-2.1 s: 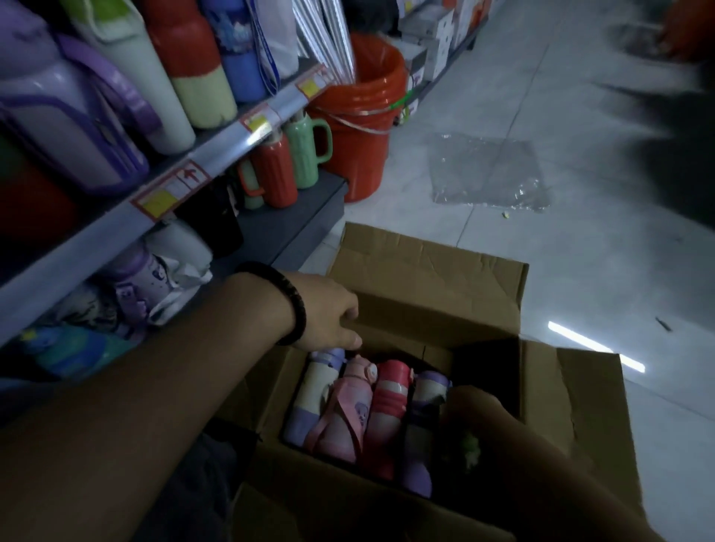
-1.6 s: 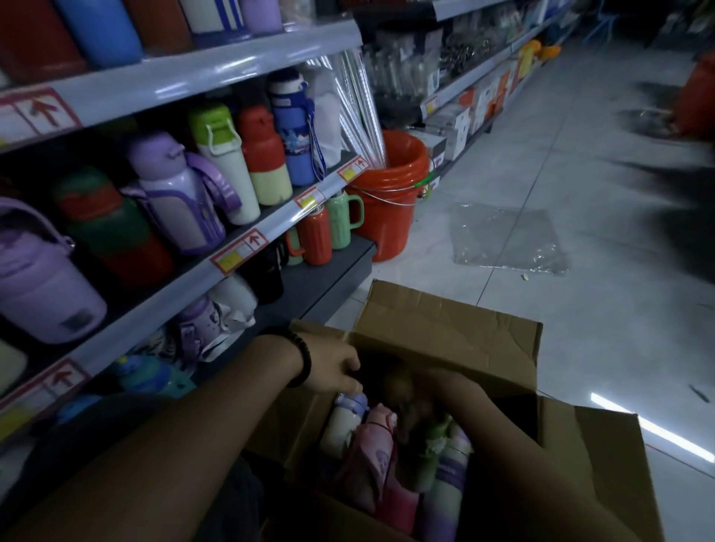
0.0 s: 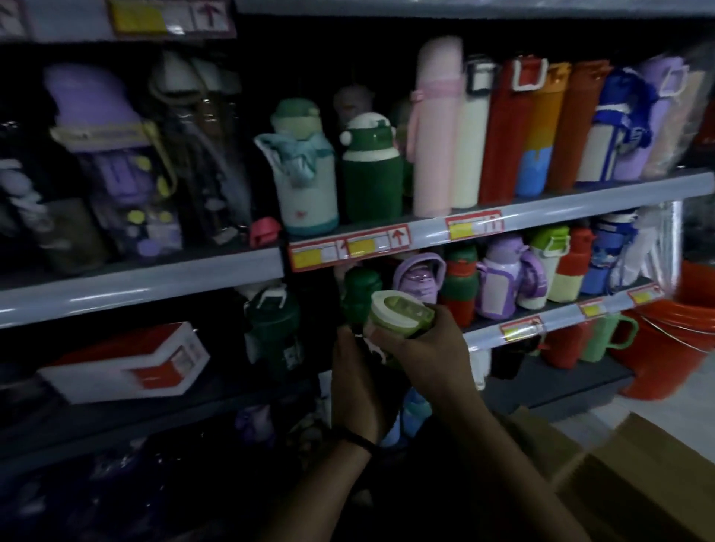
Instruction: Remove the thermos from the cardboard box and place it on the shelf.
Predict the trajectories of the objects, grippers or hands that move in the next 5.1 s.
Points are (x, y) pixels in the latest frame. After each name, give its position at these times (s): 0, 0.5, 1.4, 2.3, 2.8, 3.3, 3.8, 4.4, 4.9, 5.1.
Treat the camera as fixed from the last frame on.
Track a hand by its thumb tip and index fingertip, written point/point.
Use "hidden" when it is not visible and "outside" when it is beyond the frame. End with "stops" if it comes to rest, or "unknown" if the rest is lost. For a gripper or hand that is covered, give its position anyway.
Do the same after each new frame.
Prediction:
light green panda tumbler: (393, 330) (337, 336) (312, 324) (308, 321) (315, 323) (315, 323) (315, 323) hidden hidden hidden
dark green lidded tumbler: (274, 331) (266, 326) (252, 328) (256, 332) (256, 332) (256, 332) (256, 332) hidden hidden hidden
left hand: (403, 343)/(377, 332) (295, 363)/(250, 350) (272, 356)/(229, 336) (346, 385)/(305, 356) (346, 382)/(311, 355) (393, 356)/(387, 348) (604, 411)/(594, 394) outside outside outside
right hand: (368, 334)/(401, 312) (322, 334)/(353, 309) (301, 321)/(323, 284) (309, 316)/(322, 283) (332, 321)/(338, 290) (386, 317)/(393, 309) (602, 382)/(597, 391) outside outside outside

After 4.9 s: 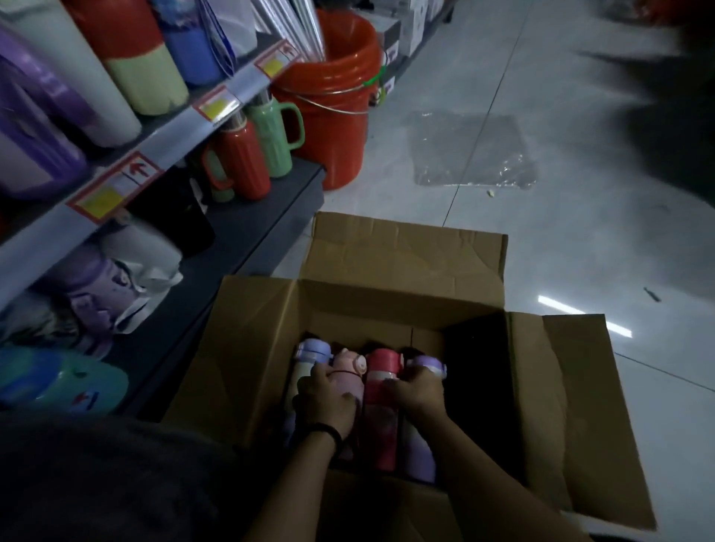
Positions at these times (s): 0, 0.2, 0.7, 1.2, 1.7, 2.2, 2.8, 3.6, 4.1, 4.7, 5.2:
purple and white striped thermos: (422, 422) (422, 422) (453, 392) (450, 395) (396, 307) (298, 253) (228, 206) (215, 199) (220, 197) stops
hot pink thermos with white bands: (382, 408) (382, 408) (382, 408) (382, 408) (382, 408) (382, 408) (382, 408) (382, 408) (382, 408) (382, 408) (415, 398)
left hand: (348, 393)/(332, 372) (358, 398)/(335, 379) (386, 400)/(363, 367) (384, 403)/(379, 376) (398, 327)/(369, 303) (303, 262)/(296, 238) (239, 232)/(222, 209) (224, 211)/(191, 193) (233, 239)/(199, 208) (301, 269)/(302, 270) (379, 309)/(369, 312)
right hand: (386, 380)/(392, 384) (372, 389)/(383, 388) (434, 390)/(459, 388) (437, 401)/(454, 404) (392, 325)/(399, 301) (301, 270)/(305, 243) (236, 226)/(236, 195) (234, 210)/(228, 180) (234, 222)/(229, 178) (333, 266)/(329, 262) (399, 384)/(428, 374)

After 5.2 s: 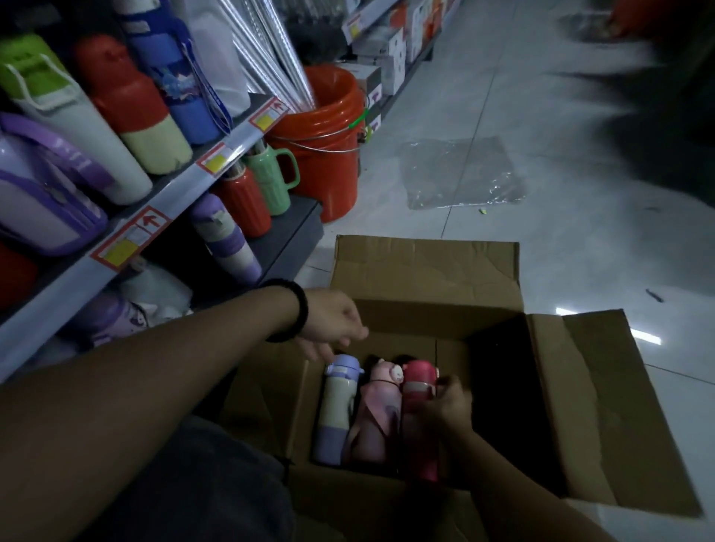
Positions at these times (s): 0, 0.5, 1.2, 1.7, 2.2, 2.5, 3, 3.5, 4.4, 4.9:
hot pink thermos with white bands: (420, 416) (419, 411) (339, 332) (241, 318) (191, 282) (187, 272) (188, 268) (186, 270) (179, 262) (179, 262)
left hand: (368, 328)/(361, 332) (384, 358)/(371, 361) (279, 316)/(278, 319) (252, 323)/(242, 312) (215, 290)/(177, 282) (208, 276)/(163, 274) (207, 273)/(159, 275) (202, 274)/(154, 280) (329, 303)/(325, 311) (381, 355)/(369, 356)
right hand: (403, 403)/(432, 391) (397, 415)/(423, 413) (338, 347)/(346, 323) (243, 327)/(242, 298) (231, 339)/(229, 314) (238, 337)/(240, 317) (239, 328)/(244, 308) (254, 336)/(257, 321) (374, 345)/(377, 356) (360, 401)/(383, 403)

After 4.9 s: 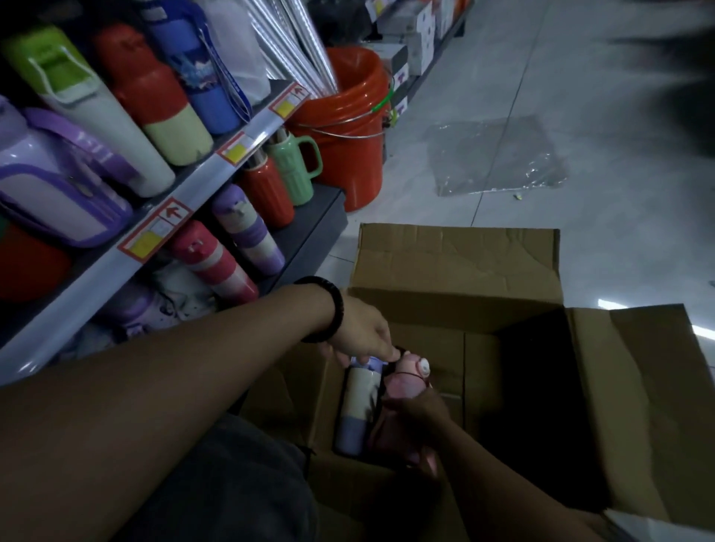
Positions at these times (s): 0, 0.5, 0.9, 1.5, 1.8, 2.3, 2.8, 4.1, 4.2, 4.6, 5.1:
light pink thermos with strap: (402, 408) (400, 352) (336, 277) (242, 295) (216, 298) (195, 303) (173, 303) (176, 307) (183, 305) (184, 306) (180, 298)
cream thermos with periwinkle lid and base: (359, 405) (359, 405) (359, 405) (359, 405) (359, 405) (359, 405) (359, 405) (359, 405) (359, 405) (359, 405) (362, 384)
left hand: (403, 350)/(391, 351) (377, 341)/(368, 340) (330, 276)/(315, 270) (255, 296)/(252, 285) (240, 297)/(206, 289) (228, 305)/(168, 305) (213, 298)/(148, 307) unknown
right hand: (383, 395)/(406, 398) (382, 361)/(402, 349) (336, 289)/(332, 264) (255, 301)/(265, 285) (242, 346)/(255, 327) (216, 332)/(223, 352) (209, 334)/(222, 331) (224, 308)/(231, 306) (244, 319)/(243, 316) (338, 326)/(348, 328) (341, 407)/(371, 406)

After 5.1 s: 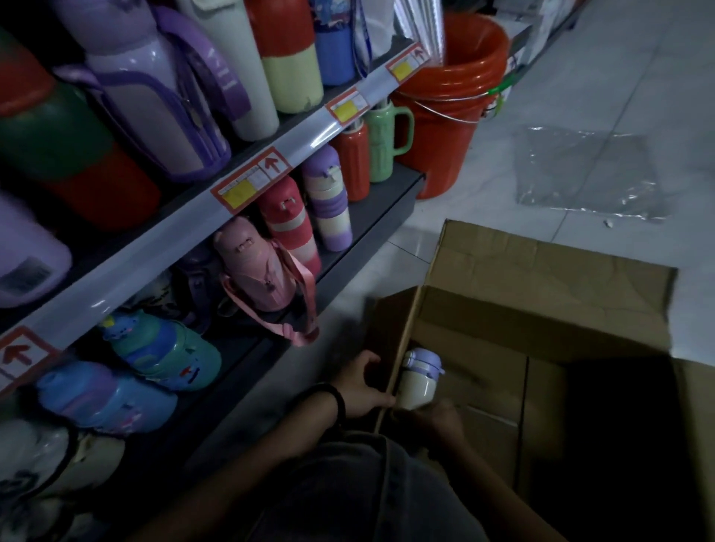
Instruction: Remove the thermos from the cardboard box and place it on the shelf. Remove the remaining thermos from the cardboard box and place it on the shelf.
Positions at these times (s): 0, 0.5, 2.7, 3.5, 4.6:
cream thermos with periwinkle lid and base: (416, 391) (435, 367) (221, 315) (196, 321) (202, 309)
left hand: (392, 401)/(377, 362) (405, 372)/(405, 343) (270, 355)/(228, 324) (205, 381)/(192, 339) (224, 340)/(180, 314)
right hand: (388, 409)/(415, 414) (414, 382)/(431, 385) (228, 337)/(238, 285) (231, 332)/(225, 270) (188, 314)/(200, 249)

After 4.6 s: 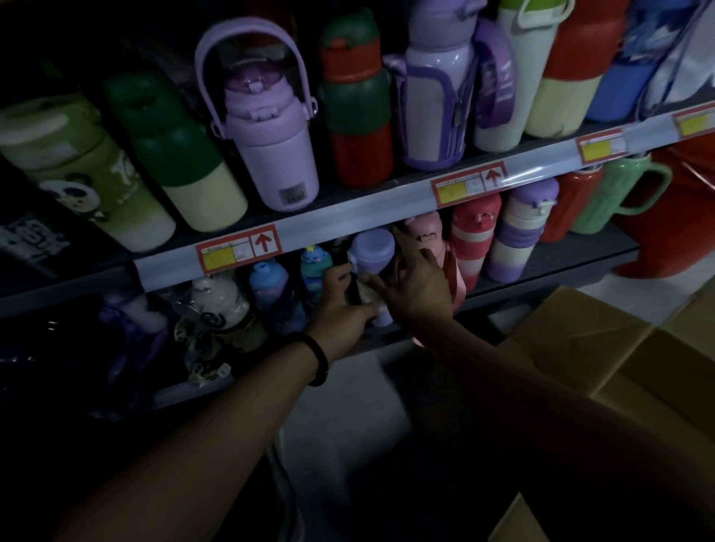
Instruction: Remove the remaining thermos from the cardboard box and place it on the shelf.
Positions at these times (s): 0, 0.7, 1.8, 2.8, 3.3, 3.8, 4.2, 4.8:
light pink thermos with strap: (430, 251) (430, 251) (430, 251) (424, 259) (421, 260) stops
left hand: (377, 307)/(355, 268) (382, 297)/(362, 251) (371, 301)/(354, 242) (394, 314)/(384, 291) (441, 308)/(446, 282) (436, 304)/(447, 263) (434, 284)/(407, 258) (426, 277)/(420, 278)
right hand: (362, 272)/(394, 226) (396, 269)/(396, 258) (359, 273)/(387, 246) (397, 267)/(410, 267) (458, 263)/(465, 268) (434, 279)/(436, 286) (429, 305)/(425, 302) (418, 290)/(422, 307)

